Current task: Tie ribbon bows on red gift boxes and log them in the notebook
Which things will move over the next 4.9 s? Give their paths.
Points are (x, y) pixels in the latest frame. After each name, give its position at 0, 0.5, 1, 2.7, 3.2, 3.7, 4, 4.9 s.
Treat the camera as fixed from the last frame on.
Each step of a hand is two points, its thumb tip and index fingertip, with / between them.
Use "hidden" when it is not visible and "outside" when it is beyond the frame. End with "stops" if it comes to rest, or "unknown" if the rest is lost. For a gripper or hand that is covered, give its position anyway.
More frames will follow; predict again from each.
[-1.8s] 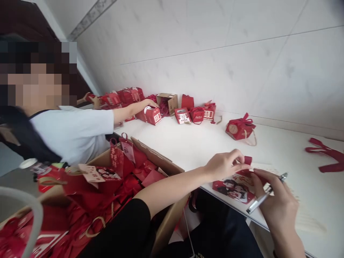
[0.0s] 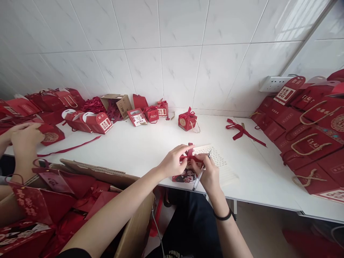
red gift box with cartoon wedding couple: (186, 173) (186, 173) (186, 173) (121, 152) hidden hidden (164, 164) (200, 131)
clear pen with black cap: (201, 173) (201, 172) (201, 173) hidden hidden hidden (214, 176) (215, 141)
left hand: (184, 158)/(196, 147) (184, 159)/(197, 147) (185, 159)/(197, 147) (93, 142)/(93, 142) unknown

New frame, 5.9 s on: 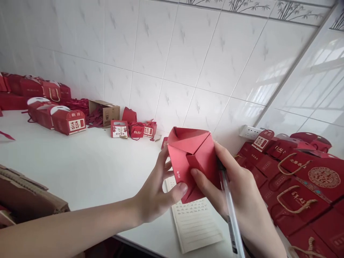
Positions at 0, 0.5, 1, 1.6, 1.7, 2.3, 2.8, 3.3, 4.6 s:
red gift box with cartoon wedding couple: (192, 163) (196, 162) (197, 162) (196, 164) (197, 161) (185, 168) (180, 160) (184, 164) (189, 153)
clear pen with black cap: (230, 209) (229, 207) (231, 206) (231, 209) (231, 208) (234, 209) (199, 192) (205, 194) (270, 208)
left hand: (189, 183)/(180, 143) (189, 184)/(180, 145) (189, 186)/(179, 143) (188, 184)/(178, 141) (189, 184)/(178, 140) (184, 178)/(193, 160) (194, 182)/(189, 153) (194, 189)/(188, 155) (187, 180)/(182, 142)
right hand: (196, 169)/(197, 141) (199, 166)/(199, 141) (197, 166)/(201, 143) (195, 173)/(198, 143) (197, 172)/(199, 144) (194, 177)/(197, 142) (182, 165)/(187, 153) (185, 154)/(195, 161) (213, 153)/(219, 180)

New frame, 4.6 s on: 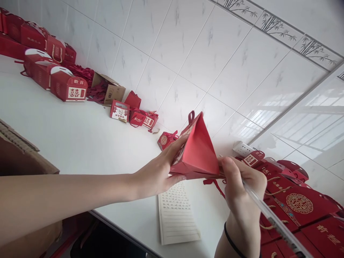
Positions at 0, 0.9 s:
red gift box with cartoon wedding couple: (197, 150) (196, 189)
clear pen with black cap: (271, 216) (262, 199)
left hand: (186, 176)/(191, 139) (189, 161)/(187, 165)
right hand: (224, 156)/(221, 182) (208, 170)/(204, 174)

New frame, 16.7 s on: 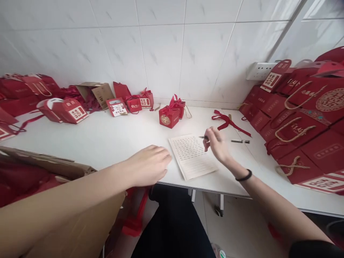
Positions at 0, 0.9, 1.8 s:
clear pen with black cap: (228, 140) (205, 154) (203, 152)
left hand: (164, 168)/(167, 163) (175, 162)/(177, 152) (176, 162)/(177, 153)
right hand: (206, 128)/(209, 138) (184, 154)/(193, 159) (188, 156)/(196, 158)

